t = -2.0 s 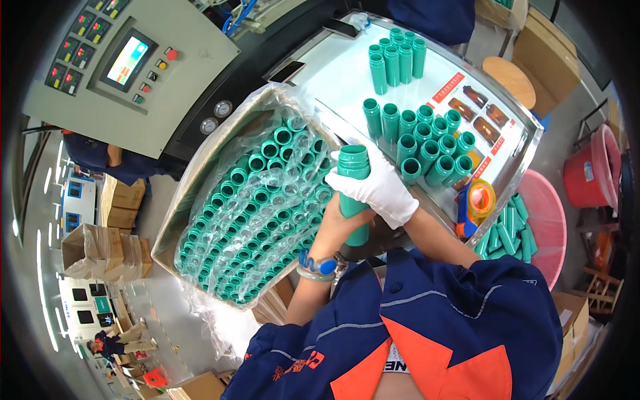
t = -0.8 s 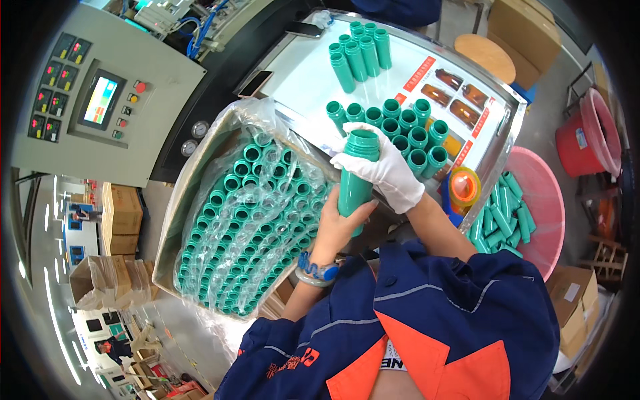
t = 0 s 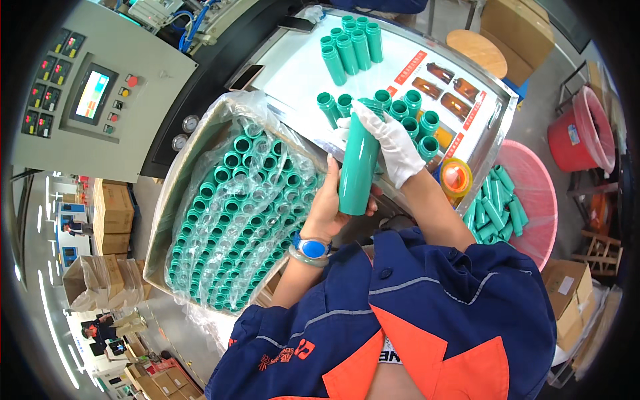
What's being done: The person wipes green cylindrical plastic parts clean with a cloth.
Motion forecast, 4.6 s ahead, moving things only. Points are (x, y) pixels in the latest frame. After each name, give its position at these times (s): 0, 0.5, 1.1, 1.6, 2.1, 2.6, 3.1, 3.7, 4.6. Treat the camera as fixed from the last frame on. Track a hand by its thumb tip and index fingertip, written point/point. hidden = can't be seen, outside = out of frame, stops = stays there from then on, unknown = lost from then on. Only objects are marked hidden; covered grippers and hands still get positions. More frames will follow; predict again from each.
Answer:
green plastic bottle: (360, 160) (343, 152) (322, 146) (314, 142) (310, 127) (363, 182) (356, 201) (366, 193) (374, 197)
left hand: (327, 156)/(370, 170) (314, 155)/(357, 167) (294, 157)/(335, 162) (287, 159)/(315, 156) (312, 169)/(297, 154) (328, 174)/(368, 192) (343, 210)/(350, 201) (338, 198)/(338, 174) (356, 212)/(349, 188)
right hand: (361, 112)/(351, 106) (350, 109)/(354, 110) (345, 123)/(335, 121) (331, 157)/(328, 130) (321, 171)/(319, 151) (375, 125)/(369, 124) (370, 158)/(372, 161) (393, 143)/(396, 152) (396, 145)/(397, 155)

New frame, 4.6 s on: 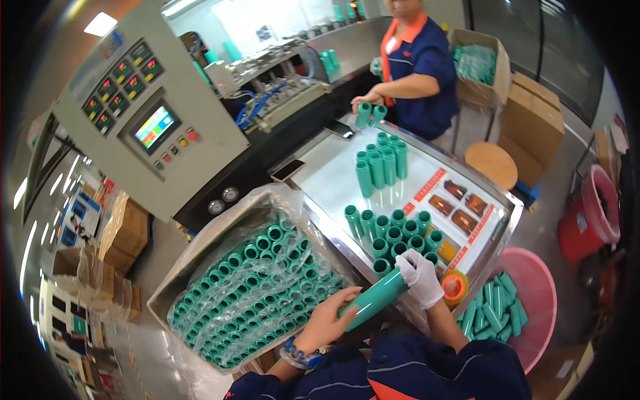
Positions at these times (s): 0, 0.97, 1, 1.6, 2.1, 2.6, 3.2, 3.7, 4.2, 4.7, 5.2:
green plastic bottle: (375, 298) (379, 276) (379, 275) (355, 247) (338, 250) (366, 265) (368, 287) (366, 260) (328, 297) (398, 269) (470, 240)
left hand: (358, 308)/(356, 289) (371, 300)/(359, 272) (371, 299)/(358, 271) (340, 280)/(338, 265) (317, 266)/(341, 269) (343, 275)/(366, 282) (340, 285)/(368, 282) (318, 268)/(336, 255) (335, 295)/(326, 275) (368, 292)/(355, 242) (377, 283)/(368, 269)
right hand: (400, 259)/(400, 267) (399, 237)/(399, 251) (399, 235)/(399, 249) (344, 280)/(351, 265) (343, 281)/(353, 260) (372, 252)/(378, 236) (353, 263)/(375, 229) (356, 284)/(369, 267) (337, 332)/(336, 319) (376, 278)/(392, 250) (459, 241)/(467, 236)

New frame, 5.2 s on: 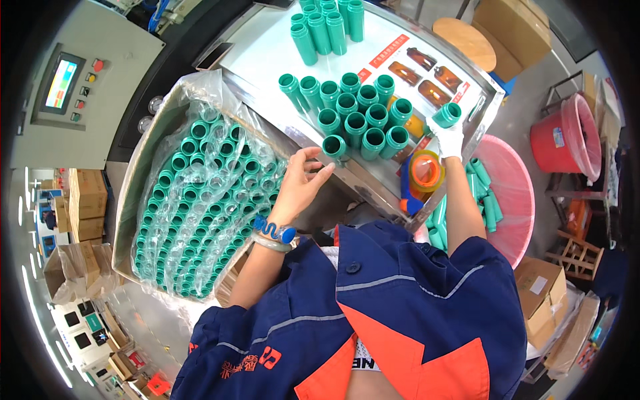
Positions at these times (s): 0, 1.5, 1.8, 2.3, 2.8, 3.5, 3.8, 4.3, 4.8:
green plastic bottle: (334, 149) (314, 145) (298, 145) (286, 150) (292, 151) (342, 156) stops
green plastic bottle: (304, 45) (304, 45) (304, 45) (304, 45) (304, 45) (304, 45) (304, 45) (280, 34) (225, 140)
left hand: (331, 169)/(318, 152) (274, 130)/(299, 114) (250, 124)/(279, 103) (235, 127)/(261, 115) (272, 135)/(263, 123) (354, 165)/(334, 136) (334, 171)/(314, 149) (286, 137)/(267, 121) (254, 131)/(222, 102)
right hand: (431, 117)/(440, 112) (298, 182)/(329, 121) (290, 194)/(303, 133) (300, 180)/(306, 132) (380, 133)/(386, 118) (378, 56)/(377, 51) (312, 33)/(311, 31) (271, 15)/(294, 16) (178, 83)/(192, 90)

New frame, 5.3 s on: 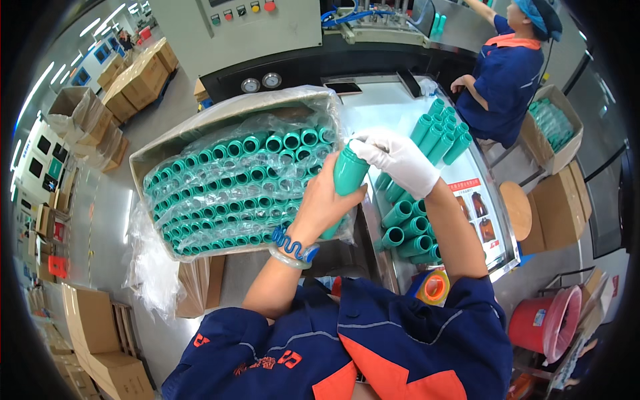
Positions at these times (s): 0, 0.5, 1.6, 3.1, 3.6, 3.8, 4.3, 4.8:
green plastic bottle: (345, 183) (345, 185) (345, 200) (288, 197) (282, 203) (279, 200) (280, 202) (327, 206)
left hand: (363, 190)/(346, 156) (368, 193)/(357, 153) (367, 208)/(364, 175) (310, 204)/(296, 176) (304, 212)/(303, 181) (299, 211)/(297, 180) (299, 211)/(296, 180) (344, 214)/(322, 176)
right hand: (355, 147)/(349, 148) (384, 120)/(357, 152) (354, 154)/(346, 155) (300, 167)/(292, 162) (299, 179)/(309, 180) (296, 180)/(303, 181) (292, 178)/(289, 175) (319, 180)/(322, 177)

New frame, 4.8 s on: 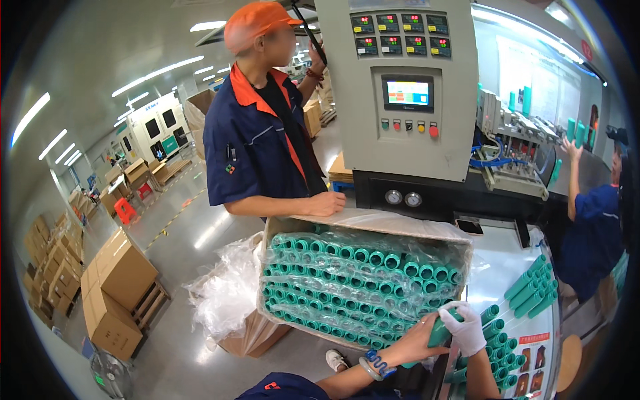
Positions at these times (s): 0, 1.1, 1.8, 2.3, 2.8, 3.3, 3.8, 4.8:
green plastic bottle: (436, 336) (451, 357) (446, 355) (449, 364) (458, 336) (448, 330) (446, 329) (430, 355)
blue floral tissue packet: hidden hidden hidden (484, 332) (443, 264) (448, 273) (444, 280) (434, 303)
left hand: (446, 347)/(442, 311) outside outside (469, 324)/(471, 318) (428, 269)/(424, 254) (433, 287)/(442, 274) (428, 301)/(447, 295) (428, 308)/(427, 297)
right hand: (443, 316)/(445, 314) (475, 335)/(475, 338) (466, 333)/(468, 333) (479, 322)/(487, 324) (481, 289)/(478, 271) (468, 277)/(459, 255) (467, 276)/(459, 256) (433, 304)/(434, 283)

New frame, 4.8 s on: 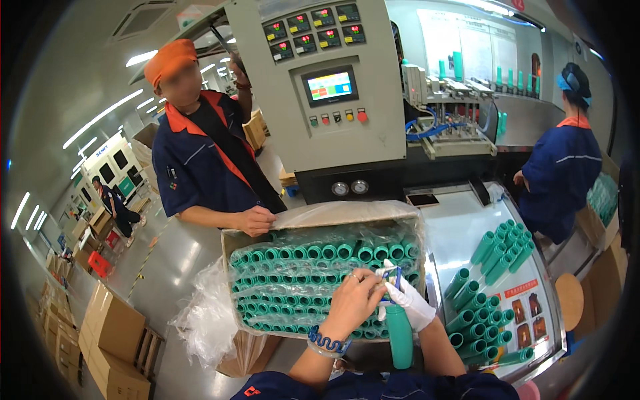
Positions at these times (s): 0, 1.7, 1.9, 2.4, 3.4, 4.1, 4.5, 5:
green plastic bottle: (400, 334) (393, 343) (394, 348) (392, 337) (393, 336) (380, 360) (332, 358) (266, 340)
blue floral tissue packet: (388, 283) (382, 291) (371, 300) (377, 282) (385, 285) (369, 317) (324, 324) (259, 307)
white folded tissue: hidden hidden hidden hidden hidden hidden (309, 300) (267, 284)
left hand: (383, 289)/(379, 279) (366, 301)/(370, 289) (353, 277)/(352, 274) (352, 263)/(348, 260) (371, 281)/(365, 276) (360, 304)/(355, 300) (305, 292)/(302, 289) (263, 274)/(260, 270)
right hand: (386, 285)/(386, 264) (375, 301)/(372, 278) (367, 320)/(357, 298) (387, 285)/(381, 278) (385, 290)/(388, 277) (392, 287)/(356, 296) (322, 318)/(317, 307) (258, 303)/(254, 304)

